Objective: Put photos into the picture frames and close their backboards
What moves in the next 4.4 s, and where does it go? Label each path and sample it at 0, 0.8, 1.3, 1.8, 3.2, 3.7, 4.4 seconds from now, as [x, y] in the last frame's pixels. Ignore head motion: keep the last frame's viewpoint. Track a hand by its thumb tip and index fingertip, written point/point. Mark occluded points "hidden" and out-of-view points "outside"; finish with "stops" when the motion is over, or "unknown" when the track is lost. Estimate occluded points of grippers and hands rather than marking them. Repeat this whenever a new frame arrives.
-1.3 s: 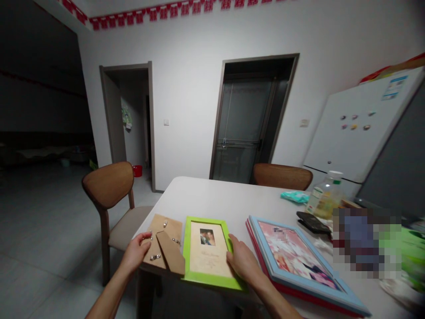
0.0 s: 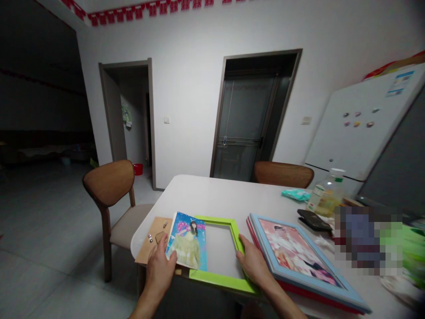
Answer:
brown backboard with stand: [156, 242] [156, 242] [156, 242] [156, 242] [163, 240] [191, 238] [219, 247]
photo of woman in yellow dress: [188, 242] [194, 244] [197, 221] hidden hidden hidden hidden
cream printed insert sheet: [173, 229] [176, 231] [198, 221] [220, 242] [219, 240] [219, 240] hidden
left hand: [171, 252]/[168, 235] [189, 271]/[193, 250] [187, 243]/[193, 226] [201, 251]/[193, 233] [145, 268]/[150, 248] [182, 261]/[185, 244] [212, 280]/[211, 268]
right hand: [240, 252]/[238, 234] [215, 245]/[213, 234] [207, 225]/[209, 214] [231, 238]/[226, 225] [164, 272]/[169, 251] [212, 262]/[203, 241] [234, 273]/[226, 260]

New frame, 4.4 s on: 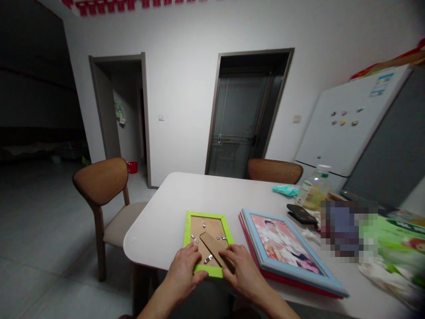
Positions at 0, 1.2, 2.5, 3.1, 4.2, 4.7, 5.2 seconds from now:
green picture frame: [209, 242] [207, 244] [200, 244] [205, 248] [215, 242] [342, 227] [317, 244]
photo of woman in yellow dress: hidden hidden hidden hidden hidden [272, 215] [286, 237]
left hand: [204, 274]/[204, 262] [201, 284]/[200, 254] [201, 284]/[198, 253] [201, 282]/[199, 252] [208, 272]/[211, 254] [275, 234]/[254, 212] [276, 260]/[264, 238]
right hand: [226, 266]/[218, 254] [202, 224]/[202, 227] [198, 234]/[197, 238] [194, 240]/[191, 242] [242, 246]/[236, 239] [291, 233]/[278, 226] [315, 248]/[306, 242]

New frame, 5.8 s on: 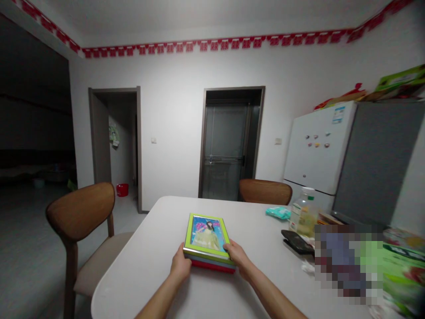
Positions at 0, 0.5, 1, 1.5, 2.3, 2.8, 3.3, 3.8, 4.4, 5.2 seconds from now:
green picture frame: [207, 236] [192, 243] [192, 243] [192, 243] [196, 241] [215, 307] [202, 318] [203, 312] stops
photo of woman in yellow dress: [207, 234] [200, 229] hidden hidden [197, 237] hidden hidden hidden hidden hidden
stacked blue and red picture frames: [211, 264] [199, 236] stops
left hand: [189, 263]/[191, 242] [177, 244]/[173, 230] [198, 229]/[184, 203] [176, 194]/[190, 222] [193, 251]/[194, 253] outside unknown
right hand: [225, 238]/[225, 235] [219, 229]/[223, 217] [200, 226]/[201, 203] [209, 194]/[205, 221] [197, 266]/[195, 254] [243, 288]/[232, 273] [228, 309]/[220, 294] [221, 274]/[224, 253] [253, 246]/[249, 270] outside/[206, 295]

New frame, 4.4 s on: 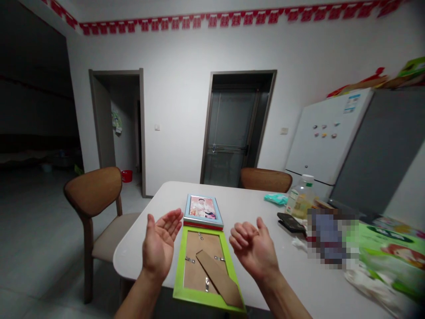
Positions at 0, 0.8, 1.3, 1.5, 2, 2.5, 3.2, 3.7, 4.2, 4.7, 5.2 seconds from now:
left hand: [155, 214]/[173, 214] [198, 292]/[192, 256] [200, 314]/[201, 268] outside/[219, 286] [203, 284]/[207, 259] [203, 285]/[194, 256] [199, 309]/[196, 275] [195, 311]/[194, 288] [193, 308]/[194, 288] [194, 311]/[194, 275] [194, 312]/[195, 273]
right hand: [252, 216]/[247, 233] [206, 287]/[209, 255] outside/[196, 273] outside/[179, 313] [210, 297]/[198, 272] [211, 280]/[210, 263] [224, 257]/[219, 258] [221, 257]/[216, 252] [206, 285]/[200, 287] [192, 260]/[189, 260] [200, 242]/[200, 243]

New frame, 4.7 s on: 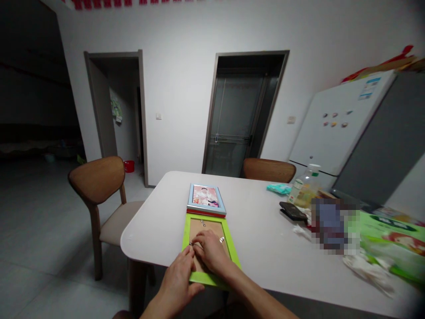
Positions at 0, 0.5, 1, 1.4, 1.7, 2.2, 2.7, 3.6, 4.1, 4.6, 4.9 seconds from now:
green picture frame: [209, 248] [210, 249] [210, 250] [211, 249] [211, 251] [212, 251] [216, 256] [212, 250] [218, 251] [216, 249] [218, 254]
brown backboard with stand: [209, 244] [209, 244] [209, 244] [209, 244] [210, 250] [216, 245] [200, 242] [160, 238] [153, 237] stops
photo of woman in yellow dress: hidden hidden hidden hidden hidden hidden hidden hidden hidden [198, 223] [182, 242]
cream printed insert sheet: hidden hidden hidden hidden hidden hidden [220, 226] [220, 226] [218, 247] [197, 223] [167, 231]
left hand: [197, 289]/[198, 258] [198, 289]/[198, 256] [199, 291]/[198, 255] [199, 291]/[198, 255] [198, 294]/[199, 260] [200, 281]/[200, 250] [183, 242]/[182, 233] [143, 236]/[144, 228] [216, 275]/[215, 248] [192, 247]/[195, 228] [167, 251]/[164, 237]
right hand: [196, 244]/[192, 244] [203, 228]/[203, 229] [204, 224]/[203, 224] [203, 224]/[201, 222] [205, 236]/[205, 226] [215, 245]/[210, 236] [204, 240]/[200, 231] [228, 246]/[226, 234] [235, 240]/[236, 227] [233, 239]/[235, 226] [238, 243]/[237, 233]

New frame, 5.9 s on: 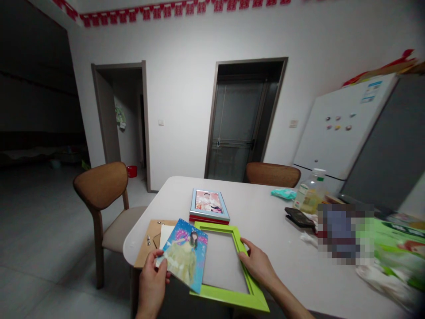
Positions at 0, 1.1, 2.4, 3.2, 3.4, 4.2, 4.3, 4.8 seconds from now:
brown backboard with stand: [153, 243] [153, 243] [153, 243] [162, 246] [160, 242] [219, 263] [223, 263] [222, 257]
photo of woman in yellow dress: [185, 254] [174, 225] hidden hidden hidden hidden hidden hidden
cream printed insert sheet: [166, 235] hidden [222, 258] [224, 255] [224, 255] hidden hidden hidden
left hand: [168, 257]/[164, 253] [164, 240]/[167, 233] [211, 309]/[212, 270] [159, 277]/[162, 250] [145, 271]/[150, 251] [213, 287]/[217, 285] [212, 285]/[216, 285] [216, 307]/[217, 281]
right hand: [243, 252]/[241, 238] [233, 251]/[229, 243] [230, 242]/[222, 232] [196, 250]/[195, 240] [165, 268]/[169, 250] [243, 283]/[231, 270] [240, 281]/[230, 269] [227, 283]/[218, 272]

